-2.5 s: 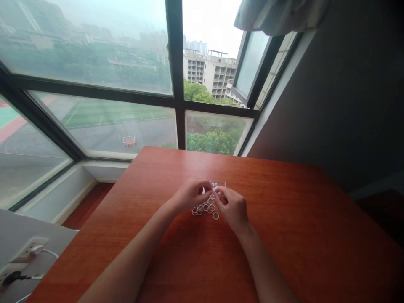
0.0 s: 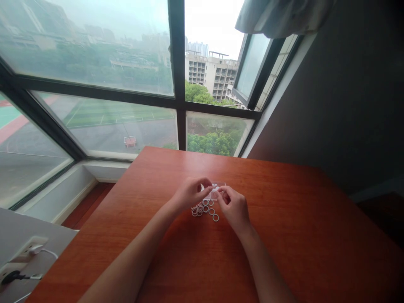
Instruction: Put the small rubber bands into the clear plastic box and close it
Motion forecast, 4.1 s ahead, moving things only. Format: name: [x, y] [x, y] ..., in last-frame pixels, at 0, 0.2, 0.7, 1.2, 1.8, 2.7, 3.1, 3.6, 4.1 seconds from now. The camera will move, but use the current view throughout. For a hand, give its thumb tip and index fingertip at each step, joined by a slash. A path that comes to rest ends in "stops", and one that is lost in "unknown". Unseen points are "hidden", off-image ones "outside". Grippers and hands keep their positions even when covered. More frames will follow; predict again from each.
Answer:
small rubber band: [216, 190] [216, 192] [204, 180] hidden hidden hidden hidden hidden hidden
small rubber band: hidden hidden hidden hidden [205, 208] [212, 190] [208, 185] hidden hidden
left hand: [211, 189]/[211, 190] [213, 194]/[214, 194] [204, 180]/[205, 180] [200, 179]/[201, 178] [198, 180]/[201, 179] [211, 187]/[210, 191] [210, 185]/[208, 188] [203, 180]/[204, 180] [200, 180]/[201, 181]
right hand: [218, 194]/[217, 194] [218, 194]/[217, 194] [216, 196]/[215, 197] [209, 205]/[205, 203] [208, 209]/[205, 211] [215, 195]/[212, 193] [216, 195]/[212, 194] [211, 200]/[208, 200] [209, 210]/[209, 209]

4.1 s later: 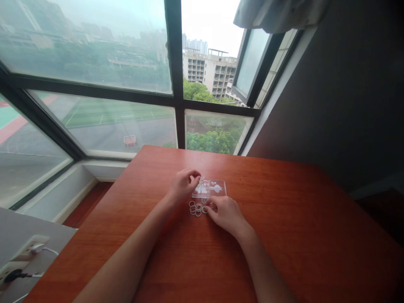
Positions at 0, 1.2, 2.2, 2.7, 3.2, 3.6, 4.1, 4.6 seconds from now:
small rubber band: hidden [205, 209] [206, 182] hidden hidden hidden hidden hidden
right hand: [209, 208]/[208, 207] [208, 209]/[208, 211] [215, 193]/[213, 194] [212, 197]/[209, 197] [206, 204]/[203, 202] [205, 210]/[200, 208] [206, 211]/[202, 208] [207, 214]/[202, 215]

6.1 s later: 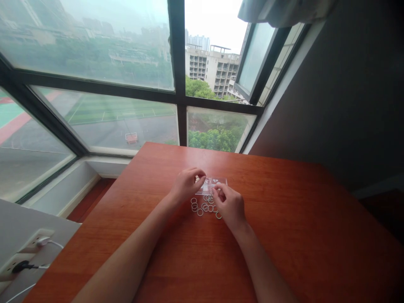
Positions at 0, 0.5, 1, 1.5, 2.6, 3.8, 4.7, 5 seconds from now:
small rubber band: [212, 187] [214, 184] [205, 175] hidden hidden hidden hidden hidden
small rubber band: hidden hidden hidden hidden hidden [211, 206] [216, 189] [215, 188]
left hand: [204, 178]/[206, 179] [212, 184]/[212, 186] [204, 176]/[205, 177] [202, 175]/[203, 176] [201, 176]/[202, 177] [202, 178]/[203, 179] [208, 183]/[209, 184] [213, 190]/[215, 192]
right hand: [214, 190]/[214, 192] [219, 188]/[218, 188] [217, 190]/[216, 191] [217, 190]/[216, 190] [216, 200]/[215, 202] [215, 206]/[213, 207] [217, 193]/[215, 193] [219, 191]/[216, 189]

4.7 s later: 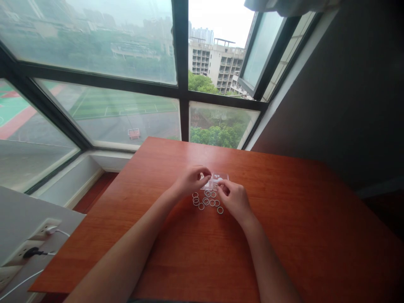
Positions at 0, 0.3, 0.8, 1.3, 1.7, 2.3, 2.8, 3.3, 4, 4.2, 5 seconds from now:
small rubber band: [217, 184] [217, 183] [200, 175] hidden hidden hidden hidden hidden hidden hidden hidden
small rubber band: hidden hidden hidden hidden [213, 195] [214, 185] [217, 186] [207, 176] hidden hidden hidden
left hand: [209, 178]/[210, 179] [214, 185]/[216, 187] [199, 172]/[200, 173] [198, 173]/[199, 175] [197, 172]/[200, 173] [203, 175]/[203, 176] [216, 187]/[216, 189] [206, 177]/[207, 179] [200, 177]/[201, 180] stops
right hand: [218, 188]/[216, 188] [220, 186]/[217, 184] [221, 187]/[219, 186] [217, 192]/[217, 194] [218, 196]/[216, 197] [219, 187]/[219, 188] [219, 187]/[219, 187] [221, 186]/[219, 186] [216, 191]/[214, 190] [214, 192]/[213, 193] [213, 196]/[213, 198]

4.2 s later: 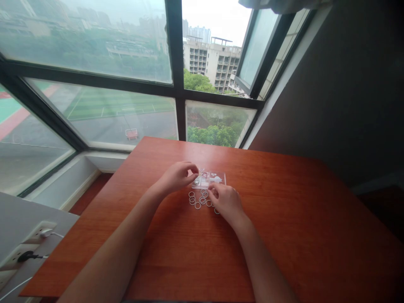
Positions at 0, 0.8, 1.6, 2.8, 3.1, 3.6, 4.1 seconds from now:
small rubber band: hidden [206, 194] [209, 185] [198, 172] hidden hidden hidden
right hand: [210, 191]/[209, 192] [209, 195]/[209, 197] [212, 190]/[210, 190] [215, 185]/[214, 184] [211, 190]/[210, 190] [208, 196]/[207, 197] [210, 190]/[209, 190]

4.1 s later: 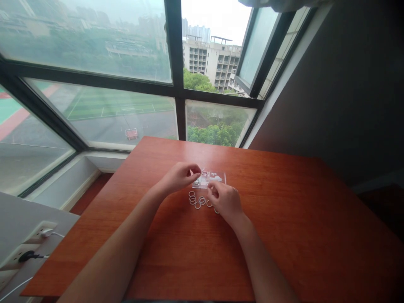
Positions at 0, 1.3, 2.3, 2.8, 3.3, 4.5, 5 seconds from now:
small rubber band: [208, 187] [196, 181] hidden hidden hidden hidden hidden
small rubber band: hidden [203, 201] [203, 201] [203, 201] [206, 194] [196, 178] hidden
right hand: [210, 190]/[209, 190] [211, 189]/[209, 189] [209, 196]/[209, 199] [209, 195]/[208, 196] [210, 193]/[209, 193] [219, 194]/[216, 197] [218, 201]/[216, 203]

